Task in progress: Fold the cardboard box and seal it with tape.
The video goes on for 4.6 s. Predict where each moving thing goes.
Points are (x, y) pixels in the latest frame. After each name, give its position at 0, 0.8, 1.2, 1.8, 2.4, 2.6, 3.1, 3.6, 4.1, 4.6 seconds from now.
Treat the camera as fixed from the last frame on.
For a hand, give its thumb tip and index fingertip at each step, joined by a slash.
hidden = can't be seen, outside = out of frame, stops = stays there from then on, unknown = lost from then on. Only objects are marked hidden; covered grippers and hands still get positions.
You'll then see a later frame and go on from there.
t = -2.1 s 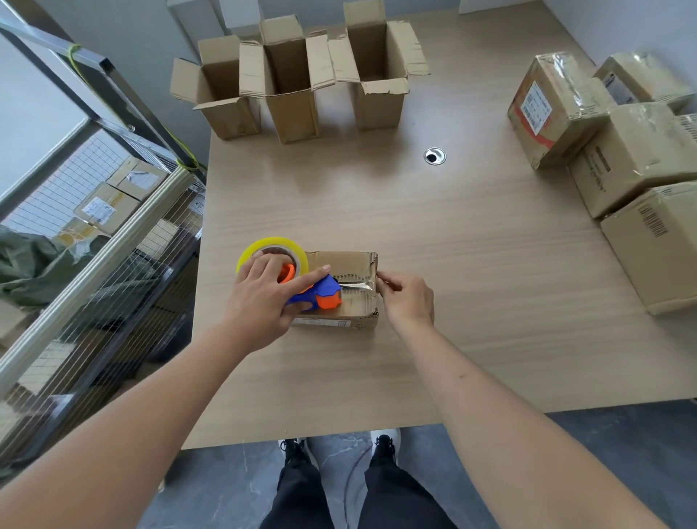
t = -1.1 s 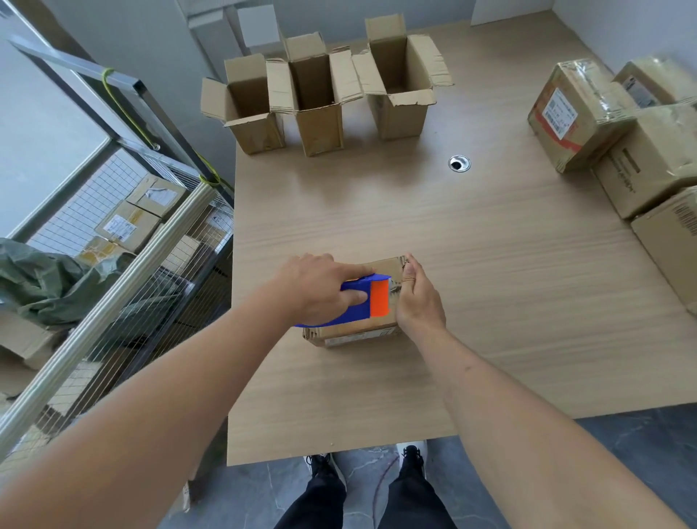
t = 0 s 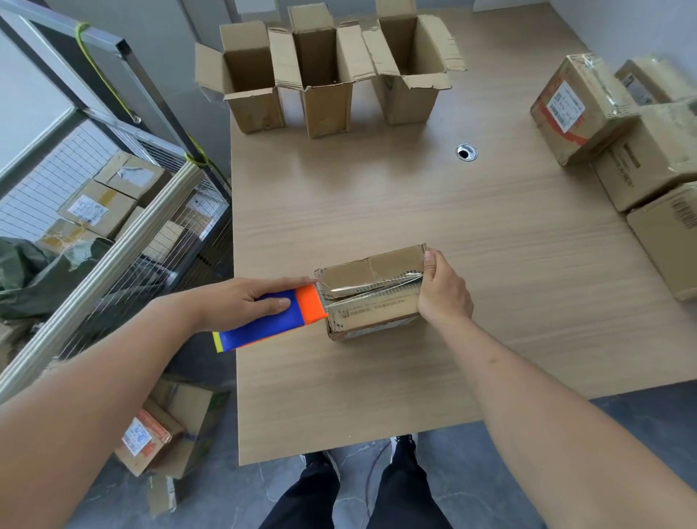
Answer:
blue and orange tape dispenser: (270, 319) (260, 333) (265, 343) (252, 333) (283, 346) (289, 341) (326, 344) (336, 357) (332, 366) (281, 375)
small taped cardboard box: (372, 291) (370, 292) (366, 288) (358, 277) (355, 289) stops
left hand: (288, 302)/(311, 278) (280, 314)/(300, 289) (283, 313)/(298, 289) (262, 323)/(277, 284) (279, 353)/(299, 308) (287, 355)/(306, 311) (321, 361)/(341, 308) (330, 368)/(342, 300) (328, 357)/(351, 315) (292, 357)/(314, 326)
right hand: (433, 252)/(426, 257) (314, 288)/(379, 264) (308, 294)/(373, 257) (331, 337)/(344, 257) (335, 347)/(341, 273) (336, 315)/(326, 307) (357, 314)/(352, 311) (368, 325)/(371, 321) (377, 326)/(379, 326) (423, 330)/(423, 333)

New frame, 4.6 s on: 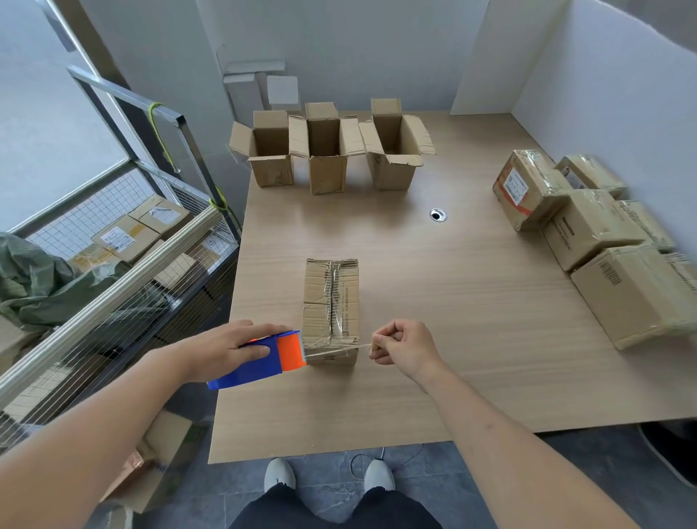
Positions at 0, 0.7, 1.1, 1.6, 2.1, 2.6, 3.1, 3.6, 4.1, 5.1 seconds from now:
blue and orange tape dispenser: (257, 360) (263, 352) (263, 356) (251, 357) (255, 354) (238, 353) (237, 345) (217, 335) (229, 336) (254, 334)
small taped cardboard box: (331, 309) (331, 309) (331, 301) (330, 304) (329, 305) (320, 308) (318, 317) (326, 313) (327, 302) (323, 300)
left hand: (268, 347)/(289, 324) (277, 338)/(297, 319) (270, 344)/(290, 324) (263, 341)/(281, 327) (272, 337)/(286, 333) (250, 338)/(268, 322) (242, 332)/(259, 307) (221, 325)/(239, 300) (225, 341)/(247, 303) (241, 355)/(261, 311)
right hand: (379, 341)/(379, 343) (366, 331)/(369, 313) (324, 341)/(318, 313) (322, 347)/(314, 317) (323, 349)/(310, 320) (301, 357)/(310, 320) (332, 357)/(308, 311) (335, 327)/(323, 320) (310, 347)/(311, 303) (280, 327)/(281, 321)

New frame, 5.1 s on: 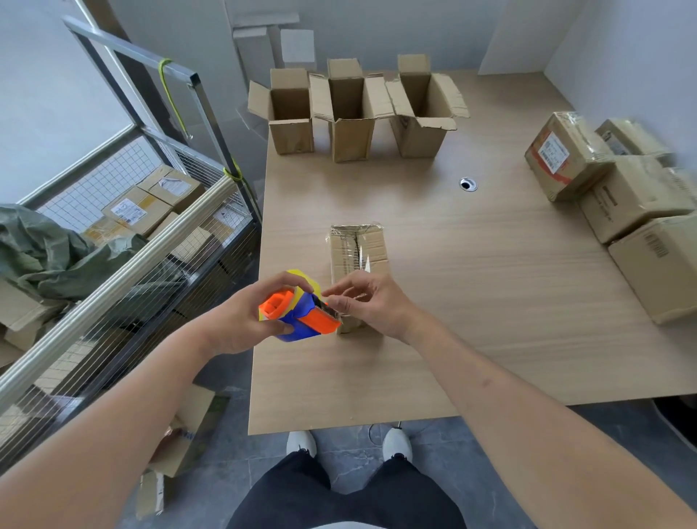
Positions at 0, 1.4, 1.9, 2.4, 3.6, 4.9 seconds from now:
blue and orange tape dispenser: (298, 309) (310, 332) (304, 324) (305, 317) (286, 335) (297, 336)
left hand: (287, 331)/(304, 285) (310, 318)/(337, 293) (308, 309)/(331, 290) (310, 303)/(331, 290) (293, 317)/(306, 304) (309, 338)/(305, 310)
right hand: (328, 301)/(327, 295) (388, 307)/(387, 308) (406, 302)/(404, 303) (397, 299)/(398, 286) (362, 308)/(347, 281) (334, 322)/(350, 298)

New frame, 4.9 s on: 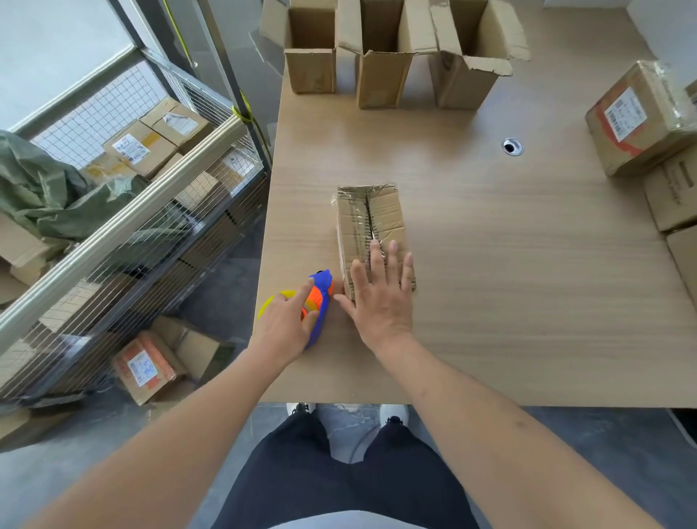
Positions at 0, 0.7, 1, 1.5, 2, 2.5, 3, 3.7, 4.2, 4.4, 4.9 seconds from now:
small taped cardboard box: (372, 240) (385, 260) (388, 260) (390, 262) (390, 265) (403, 272) (407, 285) (413, 278) (422, 272) stops
left hand: (314, 310)/(312, 278) (373, 322)/(363, 285) (371, 322)/(366, 288) (375, 327)/(371, 292) (370, 324)/(374, 288) (391, 332)/(398, 285) (385, 311)/(411, 277) (396, 318)/(407, 279) (400, 329)/(415, 289) (406, 332)/(412, 291) (410, 331)/(411, 292)
right hand: (343, 296)/(363, 271) (387, 319)/(376, 281) (411, 307)/(385, 286) (426, 319)/(425, 289) (427, 314)/(432, 291) (451, 310)/(448, 277) (442, 300)/(427, 270) (452, 290)/(437, 267) (429, 319)/(420, 282) (415, 344)/(426, 303) (416, 329)/(421, 305)

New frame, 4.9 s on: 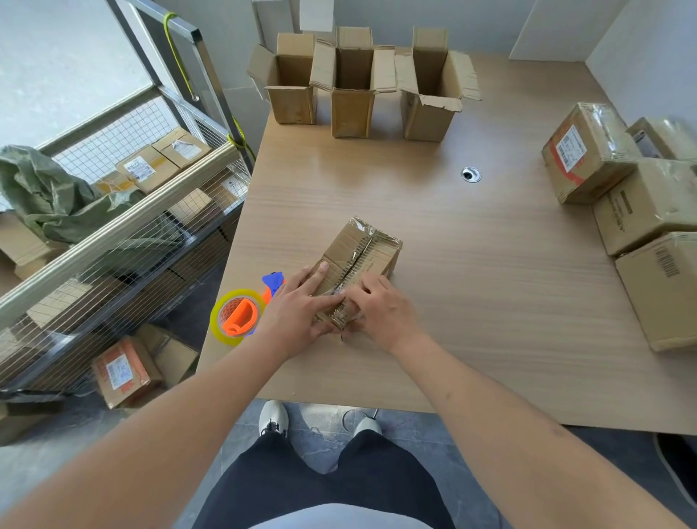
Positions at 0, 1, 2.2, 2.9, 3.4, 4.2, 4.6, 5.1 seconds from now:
small taped cardboard box: (354, 270) (339, 273) (343, 262) (369, 220) (491, 234) outside (688, 234) (651, 220)
left hand: (340, 325)/(345, 291) (316, 333)/(324, 299) (279, 281)/(282, 245) (297, 207)/(312, 169) (410, 189)/(428, 132) (672, 216)/(678, 170) (667, 188)/(665, 161) (633, 196)/(620, 174)
right hand: (347, 325)/(353, 303) (343, 322)/(355, 301) (299, 288)/(338, 239) (319, 227)/(370, 184) (450, 242)/(514, 183) outside (694, 239)/outside (660, 233)/(665, 198)

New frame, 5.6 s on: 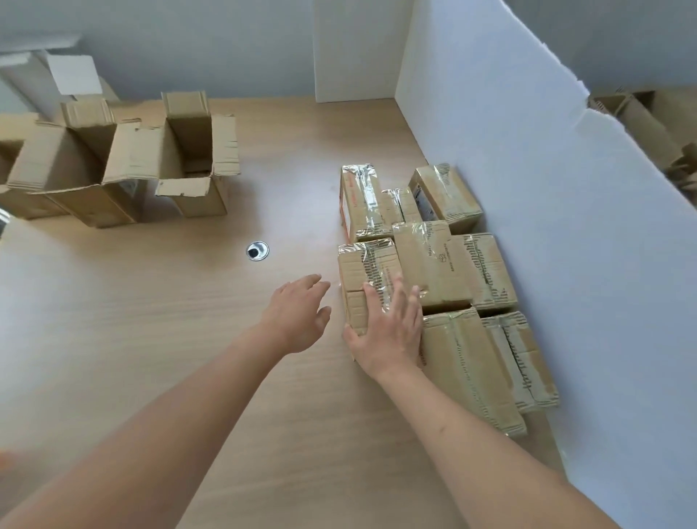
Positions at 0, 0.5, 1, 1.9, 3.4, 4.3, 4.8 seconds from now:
small taped cardboard box: (372, 292) (372, 292) (365, 304) stops
open cardboard box: (190, 159) (190, 159) (190, 159) (190, 159) (192, 195) (92, 391) (60, 460)
left hand: (326, 306)/(325, 281) (328, 304)/(328, 280) (304, 298)/(303, 270) (51, 216)/(51, 189) (93, 220)/(101, 197) outside/(1, 391) outside
right hand: (347, 327)/(369, 285) (345, 316)/(372, 284) (330, 301)/(341, 274) (109, 213)/(137, 193) (167, 235)/(163, 212) (102, 468)/(74, 448) (79, 508)/(56, 510)

